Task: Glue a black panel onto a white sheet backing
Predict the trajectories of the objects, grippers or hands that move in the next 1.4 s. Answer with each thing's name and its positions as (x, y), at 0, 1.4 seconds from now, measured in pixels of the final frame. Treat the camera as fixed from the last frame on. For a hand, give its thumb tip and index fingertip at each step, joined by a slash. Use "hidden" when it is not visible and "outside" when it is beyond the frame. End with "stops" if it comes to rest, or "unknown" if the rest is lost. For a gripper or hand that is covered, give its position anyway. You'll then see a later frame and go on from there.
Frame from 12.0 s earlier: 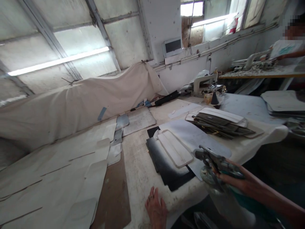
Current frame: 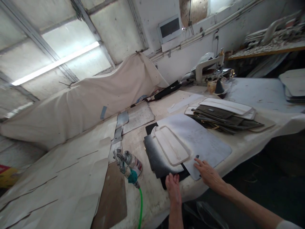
black panel with sprayed glue: (157, 156) (146, 144)
small white rounded panel: (172, 145) (161, 132)
left hand: (171, 173)/(172, 178) (146, 146)/(146, 143)
right hand: (205, 171)/(194, 166) (197, 163)/(192, 156)

